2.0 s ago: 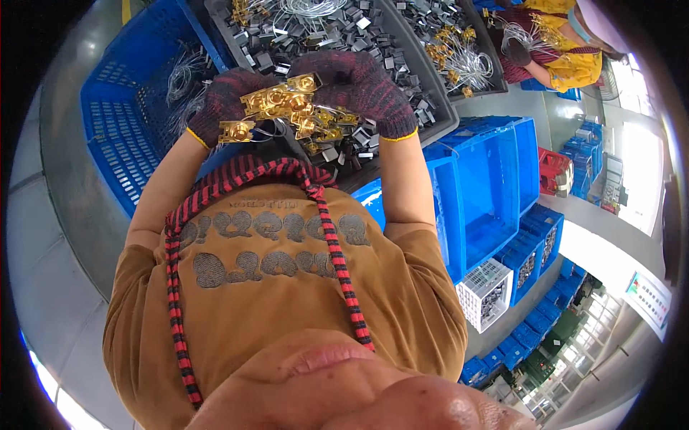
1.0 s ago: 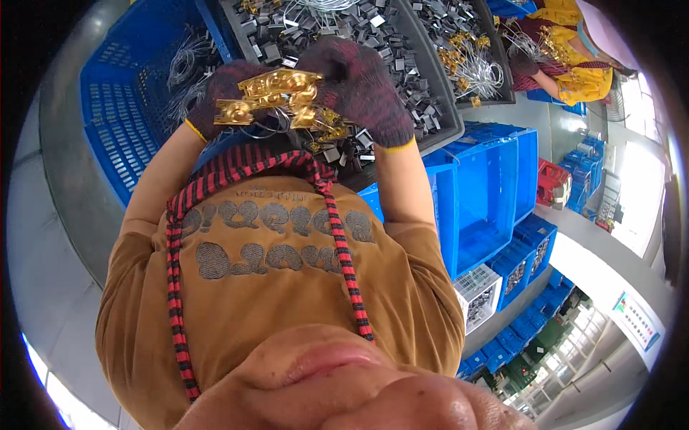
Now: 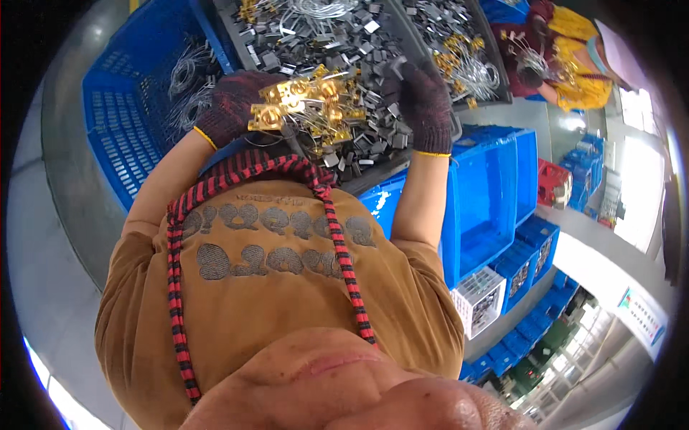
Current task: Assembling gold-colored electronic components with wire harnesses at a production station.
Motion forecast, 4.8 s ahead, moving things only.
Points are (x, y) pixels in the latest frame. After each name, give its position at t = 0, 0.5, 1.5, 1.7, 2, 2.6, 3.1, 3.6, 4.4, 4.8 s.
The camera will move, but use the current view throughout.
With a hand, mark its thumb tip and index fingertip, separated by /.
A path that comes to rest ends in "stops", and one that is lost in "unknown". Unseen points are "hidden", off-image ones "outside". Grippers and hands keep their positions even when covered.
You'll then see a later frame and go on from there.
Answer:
bundle of silver wires with gold brackets: (296, 110) (292, 107) (284, 94) (283, 91) (282, 91) (302, 107) (293, 110) (300, 108) (298, 93) (305, 107)
left hand: (279, 113)/(285, 84) (278, 118)/(282, 83) (269, 98)/(278, 78) (270, 100)/(276, 75) (264, 95)/(274, 79) (276, 110)/(284, 85) (267, 110)/(270, 94) (284, 110)/(284, 84) (275, 102)/(273, 81) (274, 110)/(282, 86)
right hand: (407, 65)/(398, 56) (330, 137)/(336, 102) (318, 103)/(320, 71) (314, 106)/(316, 78) (312, 103)/(311, 82) (341, 136)/(338, 125) (359, 84)/(364, 82) (372, 104)/(362, 84) (334, 89)/(333, 66) (358, 129)/(358, 117)

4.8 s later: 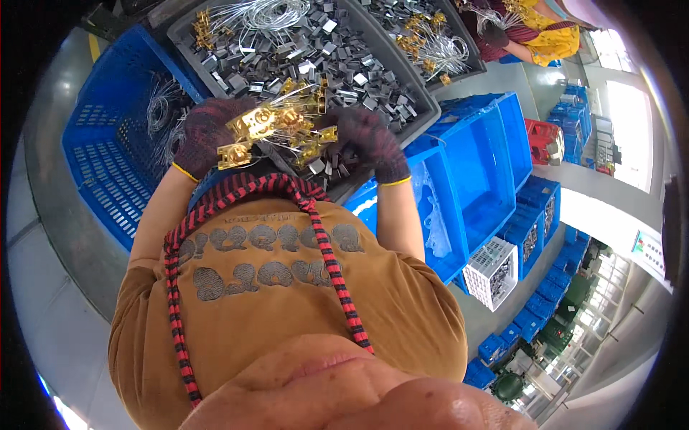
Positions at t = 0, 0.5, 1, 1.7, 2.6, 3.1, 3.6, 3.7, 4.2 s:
bundle of silver wires with gold brackets: (278, 121) (271, 123) (270, 123) (264, 115) (282, 121) (271, 121) (236, 118) (257, 130) (277, 121)
small gray metal clip: hidden hidden hidden hidden hidden (297, 112) (259, 81) hidden hidden
left hand: (249, 131)/(251, 106) (241, 138)/(236, 125) (246, 126)/(245, 104) (249, 127)/(247, 107) (247, 134)/(249, 105) (252, 128)/(247, 101) (236, 119)/(241, 100) (247, 135)/(248, 112) (253, 132)/(258, 110)
right hand: (334, 131)/(332, 119) (314, 47)/(322, 38) (322, 95)/(305, 89) (290, 97)/(293, 83) (345, 71)/(342, 65) (315, 92)/(310, 77) (222, 103)/(240, 67) (264, 86)/(284, 69) (311, 86)/(326, 66)

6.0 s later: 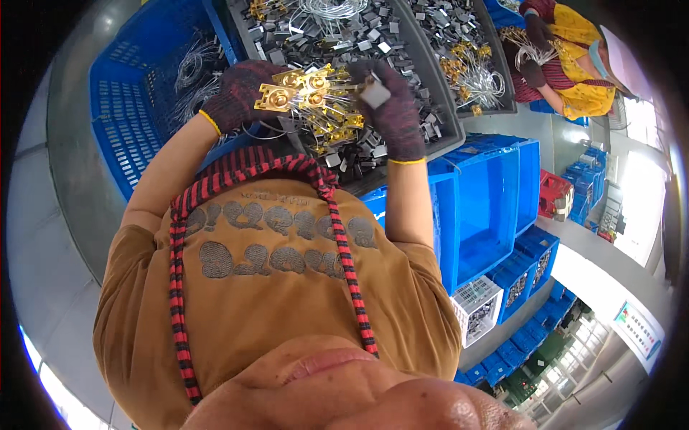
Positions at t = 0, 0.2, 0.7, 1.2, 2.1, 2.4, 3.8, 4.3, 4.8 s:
bundle of silver wires with gold brackets: (307, 105) (307, 104) (301, 109) (292, 108) (310, 107) (307, 98) (317, 104) (314, 106) (311, 105)
left hand: (285, 108)/(291, 77) (285, 107)/(293, 72) (280, 108)/(287, 76) (280, 110)/(287, 84) (272, 100)/(274, 94) (287, 100)/(287, 77) (280, 101)/(294, 75) (290, 107)/(296, 83) (282, 105)/(277, 90)
right hand: (363, 91)/(358, 72) (431, 70)/(417, 55) (317, 103)/(320, 69) (308, 104)/(315, 93) (370, 70)/(372, 60) (366, 81)/(369, 72) (390, 68)/(400, 62) (370, 110)/(376, 92) (360, 113)/(361, 102)

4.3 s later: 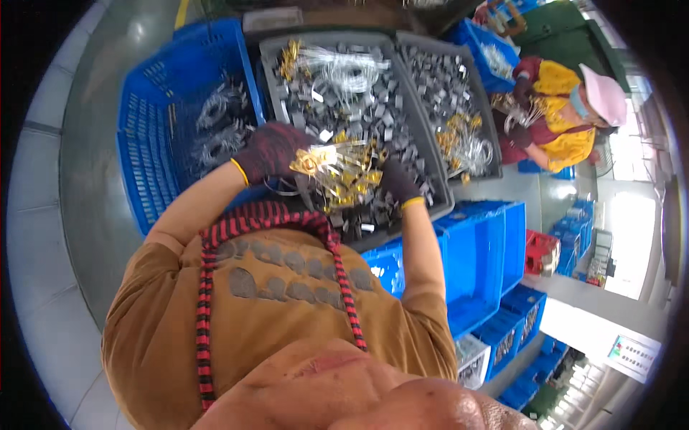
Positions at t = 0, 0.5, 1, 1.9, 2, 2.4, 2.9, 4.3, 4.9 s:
bundle of silver wires with gold brackets: (328, 170) (326, 168) (324, 169) (312, 172) (312, 173) (315, 190) (320, 180) (319, 178) (308, 190)
left hand: (309, 168)/(315, 146) (301, 164)/(297, 149) (292, 161)/(296, 152) (303, 174)/(306, 150) (301, 174)/(305, 152) (300, 189)/(303, 167) (299, 187)/(301, 167) (302, 183)/(306, 165) (303, 194)/(305, 169)
right hand: (373, 177)/(380, 161) (365, 180)/(367, 169) (394, 185)/(395, 176) (330, 188)/(340, 165) (327, 183)/(340, 159) (321, 192)/(319, 169) (386, 144)/(387, 137) (357, 182)/(351, 171) (306, 199)/(317, 164)

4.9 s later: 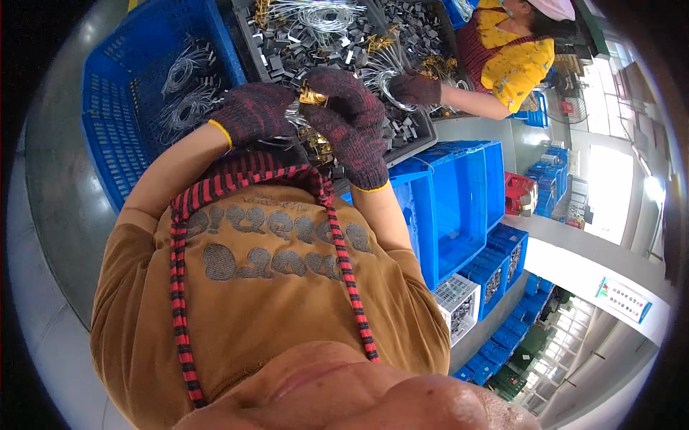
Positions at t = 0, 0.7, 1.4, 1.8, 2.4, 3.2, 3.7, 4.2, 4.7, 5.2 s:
bundle of silver wires with gold brackets: (301, 118) (294, 111) (284, 98) (285, 101) (162, 53) (159, 86) (158, 80) (167, 64) stops
bundle of silver wires with gold brackets: (388, 71) (390, 68) (392, 71) (394, 69) (394, 67) (401, 74) (391, 69) (395, 64) (400, 59) (315, 89)
left hand: (291, 128)/(290, 104) (269, 145)/(273, 127) (253, 123)/(267, 114) (269, 136)/(279, 127) (143, 80)/(154, 76) (160, 72)/(156, 68) (148, 78)/(143, 71) (155, 92)/(154, 88) (217, 100)/(224, 88) (346, 91)/(362, 113)
right hand: (306, 120)/(317, 82) (404, 71)/(409, 53) (407, 83)/(412, 79) (405, 85)/(414, 78) (408, 83)/(417, 77) (419, 87)/(424, 80) (409, 82)/(414, 79) (404, 78)/(413, 75) (414, 79)/(418, 75) (324, 134)/(340, 115)

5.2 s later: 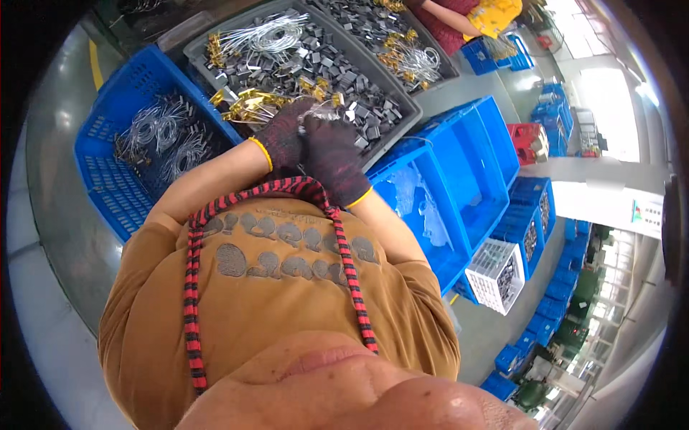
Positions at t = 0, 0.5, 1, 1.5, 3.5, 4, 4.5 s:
bundle of silver wires with gold brackets: (282, 107) (275, 77) (266, 120) (279, 110) (261, 143) (273, 143) (275, 140)
left hand: (311, 98)/(333, 112) (280, 93)/(284, 102) (262, 156)/(257, 132) (275, 145)/(270, 137) (293, 128)/(306, 105) (255, 148)/(258, 136) (253, 162)/(254, 132)
right hand: (307, 144)/(316, 122) (322, 134)/(327, 110) (333, 100)/(338, 94) (350, 91)/(349, 86) (277, 130)/(267, 114) (339, 94)/(340, 93) (349, 91)/(353, 84)

